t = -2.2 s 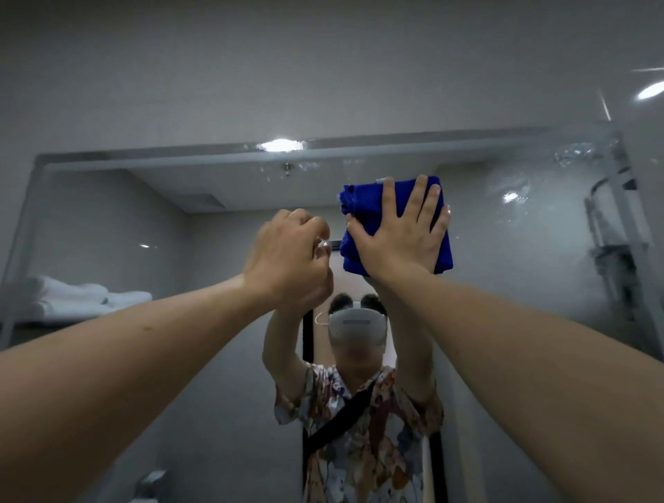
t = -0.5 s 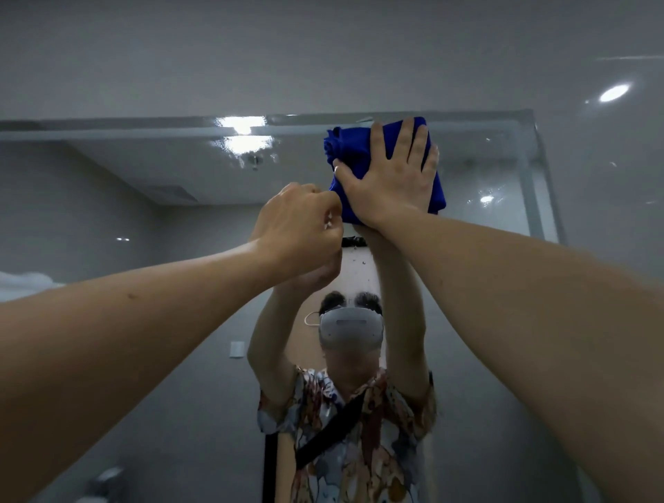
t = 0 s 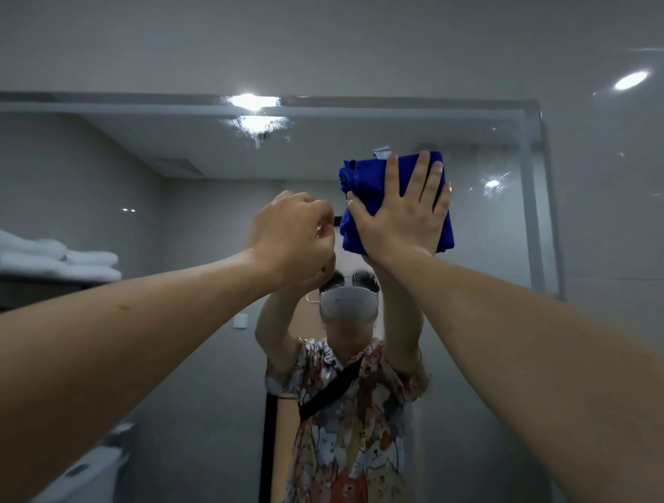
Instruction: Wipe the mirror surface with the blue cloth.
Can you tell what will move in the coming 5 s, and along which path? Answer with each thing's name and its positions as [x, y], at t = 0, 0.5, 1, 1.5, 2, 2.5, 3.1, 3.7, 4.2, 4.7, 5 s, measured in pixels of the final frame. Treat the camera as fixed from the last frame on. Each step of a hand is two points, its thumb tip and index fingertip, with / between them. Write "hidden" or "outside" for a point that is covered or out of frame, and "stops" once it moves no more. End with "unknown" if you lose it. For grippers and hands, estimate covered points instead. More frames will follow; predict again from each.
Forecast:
folded blue cloth: [395, 203] [392, 297] [385, 428] outside outside outside outside outside [485, 444] [482, 333] [478, 249]
left hand: [328, 216]/[331, 219] [326, 330]/[326, 332] [300, 490]/[300, 482] outside outside outside outside outside [417, 474]/[407, 452] [430, 346]/[423, 331] [427, 263]/[420, 257]
right hand: [355, 193]/[398, 155] [346, 294]/[397, 249] [334, 426]/[390, 374] outside/[388, 477] outside outside outside outside [424, 430]/[492, 381] [426, 323]/[483, 275] [428, 237]/[483, 194]

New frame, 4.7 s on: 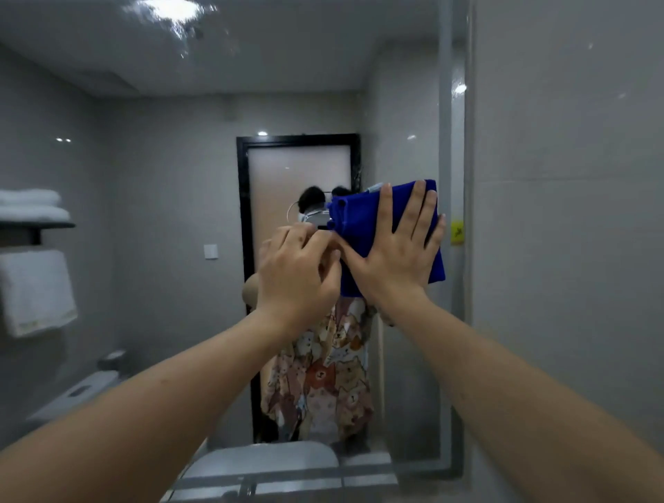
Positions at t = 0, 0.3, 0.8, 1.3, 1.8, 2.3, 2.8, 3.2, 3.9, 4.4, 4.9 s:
folded blue cloth: [387, 239] [388, 157] [402, 49] [420, 31] [430, 103] [430, 188] [433, 303] [431, 392] [430, 434] [397, 443] [307, 451]
left hand: [334, 253]/[332, 241] [331, 174]/[328, 169] [353, 74]/[354, 63] [379, 81]/[381, 66] [385, 119]/[387, 112] [365, 188]/[365, 180] [371, 290]/[371, 277] [380, 409]/[382, 397] [358, 502]/[359, 477] [302, 502]/[305, 483] outside/[216, 493]
right hand: [334, 234]/[393, 184] [336, 147]/[396, 96] [350, 25]/outside [370, 8]/outside [386, 87]/[442, 39] [386, 175]/[442, 130] [387, 299]/[440, 254] [389, 394]/[438, 348] [383, 451]/[423, 396] [351, 459]/[385, 408] [265, 471]/[296, 417]

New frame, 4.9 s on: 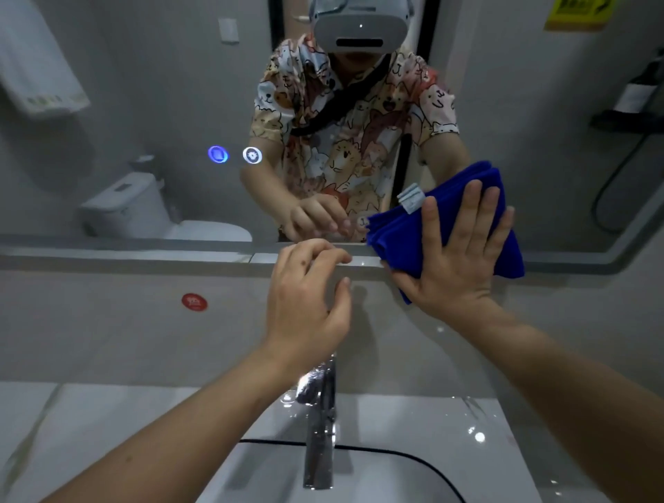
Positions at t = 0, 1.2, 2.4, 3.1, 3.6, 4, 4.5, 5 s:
folded blue cloth: [447, 231] [257, 232] outside outside [42, 148] [159, 151] [232, 153] [324, 168]
left hand: [341, 278]/[343, 261] [135, 269]/[142, 263] outside outside outside [68, 234]/[81, 218] [117, 233]/[133, 218] [212, 244]/[219, 226]
right hand: [385, 250]/[436, 192] [216, 259]/[228, 195] outside outside [8, 178]/outside [118, 166]/[135, 71] [194, 165]/[233, 67] [283, 176]/[349, 84]

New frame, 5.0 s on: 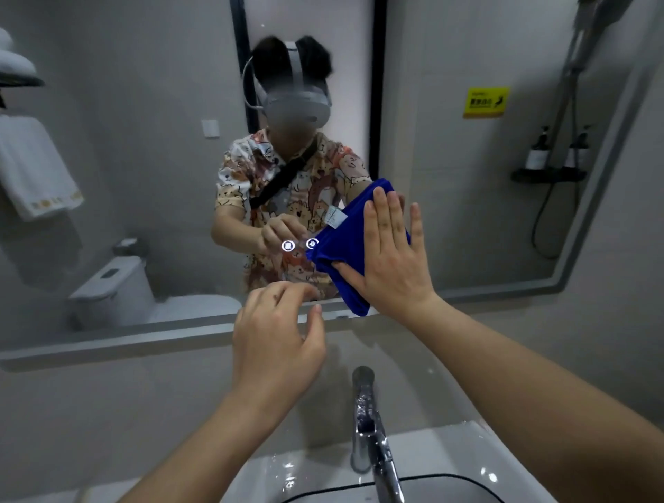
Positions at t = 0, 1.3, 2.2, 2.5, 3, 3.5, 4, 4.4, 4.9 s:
folded blue cloth: [365, 247] [566, 219] [568, 100] [460, 99] [293, 115] [144, 119] [28, 150] outside outside
left hand: [315, 309]/[313, 296] [540, 273]/[532, 261] [522, 133]/[512, 119] [432, 134]/[425, 113] [220, 142]/[214, 125] [47, 161]/[42, 139] outside outside outside
right hand: [335, 255]/[377, 196] [543, 202]/[607, 178] [512, 120]/[570, 23] [411, 129]/[429, 25] [244, 155]/[236, 41] [88, 162]/[68, 41] outside outside outside

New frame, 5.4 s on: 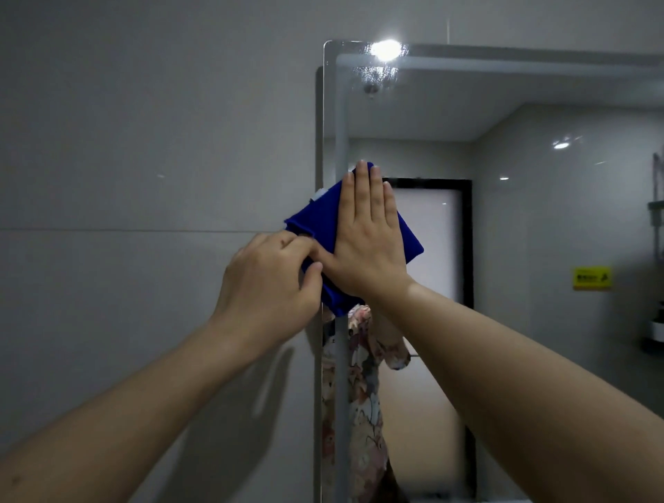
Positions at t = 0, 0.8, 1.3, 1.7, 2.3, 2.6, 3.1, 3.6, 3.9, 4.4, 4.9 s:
folded blue cloth: [355, 238] [485, 231] [591, 246] [582, 244] outside outside outside outside outside outside outside
left hand: [316, 264]/[315, 255] [450, 232]/[443, 220] [607, 241]/[589, 234] [584, 247]/[571, 239] outside outside outside outside outside outside outside
right hand: [301, 231]/[356, 173] [446, 217]/[499, 168] [563, 234]/[589, 184] [543, 235]/[588, 184] [645, 229]/outside outside outside outside outside outside outside

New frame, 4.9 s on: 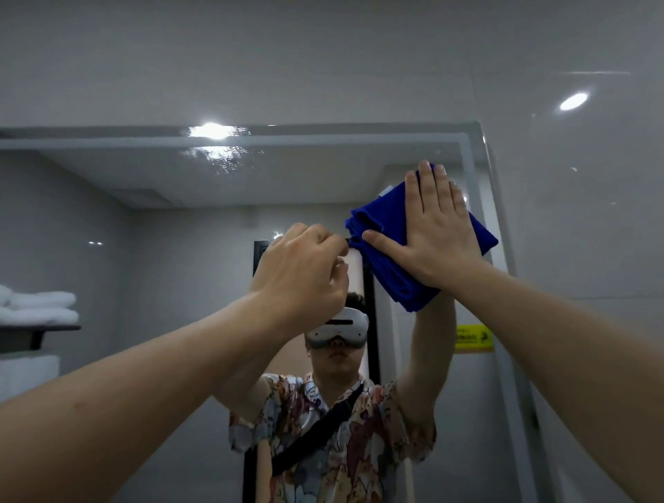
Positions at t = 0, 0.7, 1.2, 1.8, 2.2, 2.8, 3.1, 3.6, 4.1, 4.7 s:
folded blue cloth: [420, 239] [279, 243] [114, 268] [8, 268] outside outside outside outside outside outside
left hand: [347, 257]/[345, 250] [198, 267]/[200, 267] [2, 296]/[21, 293] outside outside outside outside outside outside outside
right hand: [367, 230]/[414, 169] [214, 246]/[269, 175] [25, 285]/[93, 201] outside outside outside outside outside outside outside

